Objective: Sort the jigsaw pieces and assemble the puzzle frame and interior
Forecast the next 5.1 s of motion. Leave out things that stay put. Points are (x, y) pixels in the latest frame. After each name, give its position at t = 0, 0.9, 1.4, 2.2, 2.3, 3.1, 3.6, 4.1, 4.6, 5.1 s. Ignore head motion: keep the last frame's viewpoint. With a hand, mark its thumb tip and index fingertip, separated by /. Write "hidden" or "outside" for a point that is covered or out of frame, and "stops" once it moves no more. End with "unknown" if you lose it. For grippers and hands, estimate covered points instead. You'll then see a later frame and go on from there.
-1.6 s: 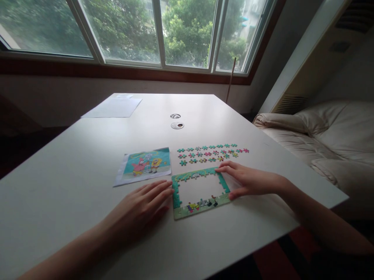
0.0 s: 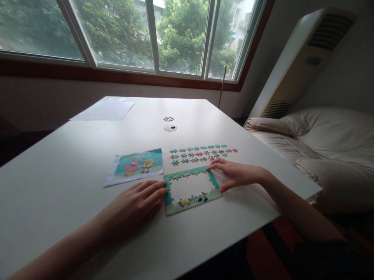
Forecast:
pink jigsaw piece: (235, 151) (237, 151) (216, 155) (187, 192) (187, 192) (179, 198) stops
left hand: (159, 202)/(170, 194) (160, 203)/(170, 194) (163, 200)/(170, 193) (166, 198)/(169, 184) (168, 204)/(170, 182) (170, 209)/(171, 181) (169, 208)/(171, 181) (183, 241)/(192, 218) (184, 241)/(193, 219) (183, 238)/(194, 220)
right hand: (221, 191)/(208, 170) (236, 154)/(237, 151) (219, 157)/(216, 156) (189, 192)/(183, 188) (190, 188)/(182, 189) (182, 197)/(181, 197) (182, 197)/(182, 196) (218, 160)/(216, 160) (221, 192)/(212, 171) (221, 195)/(210, 171)

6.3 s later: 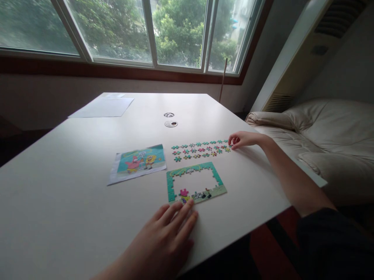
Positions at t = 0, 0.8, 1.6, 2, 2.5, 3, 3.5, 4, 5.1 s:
pink patterned jigsaw piece: (200, 150) (200, 150) (200, 150) (200, 150) (200, 150) (200, 150) (200, 150) (200, 149) (189, 190)
right hand: (232, 150)/(230, 147) (230, 146)/(230, 145) (218, 146)/(217, 146) (217, 147)/(217, 148) (217, 147)/(217, 148) (217, 146)/(217, 147) (202, 151)/(203, 148) (201, 153)/(201, 150) (189, 191)/(188, 189)

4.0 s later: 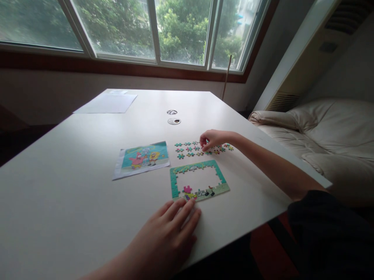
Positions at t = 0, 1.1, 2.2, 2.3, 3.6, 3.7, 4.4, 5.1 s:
pink patterned jigsaw piece: (203, 147) (192, 186) stops
pink and teal jigsaw piece: (212, 147) (212, 147) (212, 147) (212, 147) (211, 146) (212, 146) (200, 166) (191, 179)
right hand: (204, 151)/(204, 148) (193, 188)/(192, 186) (216, 178)/(207, 163) (222, 181)/(210, 161) (213, 150)/(211, 146) (213, 150)/(211, 147) (203, 169)/(201, 168) (192, 178)/(189, 176)

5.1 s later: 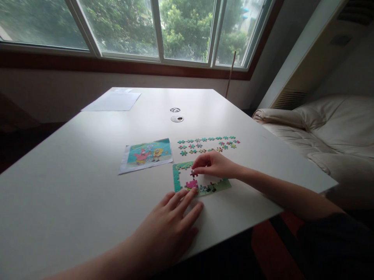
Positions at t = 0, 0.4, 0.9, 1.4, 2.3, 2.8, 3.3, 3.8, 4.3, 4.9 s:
teal and pink jigsaw piece: (237, 142) (237, 142) (237, 142) (237, 142) (237, 142) (237, 142) (237, 142) (238, 141) (227, 137) (201, 152)
left hand: (195, 225)/(203, 208) (195, 224)/(203, 208) (191, 223)/(203, 208) (189, 222)/(203, 207) (189, 222)/(203, 207) (190, 221)/(203, 206) (188, 221)/(203, 206) (189, 220)/(203, 206) (189, 222)/(203, 206) (191, 219)/(201, 208)
right hand: (194, 173)/(192, 172) (193, 175)/(191, 175) (193, 177)/(193, 176) (202, 160)/(201, 161) (227, 143)/(235, 144) (225, 145)/(231, 145) (236, 139)/(236, 139) (236, 144)/(238, 143) (227, 141)/(227, 138) (202, 157)/(199, 153)

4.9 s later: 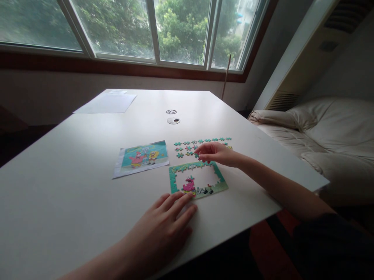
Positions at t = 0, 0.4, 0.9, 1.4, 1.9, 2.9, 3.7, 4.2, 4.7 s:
teal and pink jigsaw piece: (196, 155) (196, 159) (196, 155) (196, 155) (197, 155) (182, 173) (180, 173) (182, 170) (181, 173)
left hand: (187, 223)/(198, 211) (188, 222)/(198, 211) (188, 222)/(198, 210) (187, 223)/(198, 211) (187, 223)/(198, 211) (182, 179)/(181, 183) (177, 175)/(175, 182) (173, 172)/(176, 174) (179, 176)/(177, 180)
right hand: (198, 159)/(195, 155) (196, 161)/(196, 160) (196, 157)/(196, 155) (197, 154)/(198, 152) (197, 154)/(197, 152) (183, 173)/(183, 171) (188, 170)/(186, 170) (191, 168)/(190, 170) (189, 172)/(187, 173)

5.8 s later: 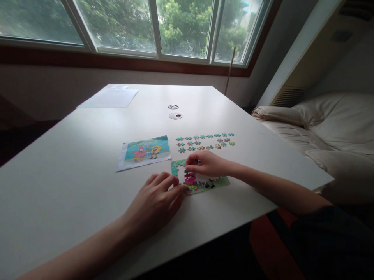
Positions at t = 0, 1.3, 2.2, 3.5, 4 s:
teal jigsaw piece with pink patch: (181, 144) (181, 144) (179, 143) (192, 161) (190, 168)
left hand: (181, 193)/(187, 190) (186, 205)/(196, 192) stops
right hand: (187, 169)/(188, 171) (220, 138)/(220, 139) (183, 146)/(183, 143) (193, 159)/(188, 159) (189, 164)/(185, 165)

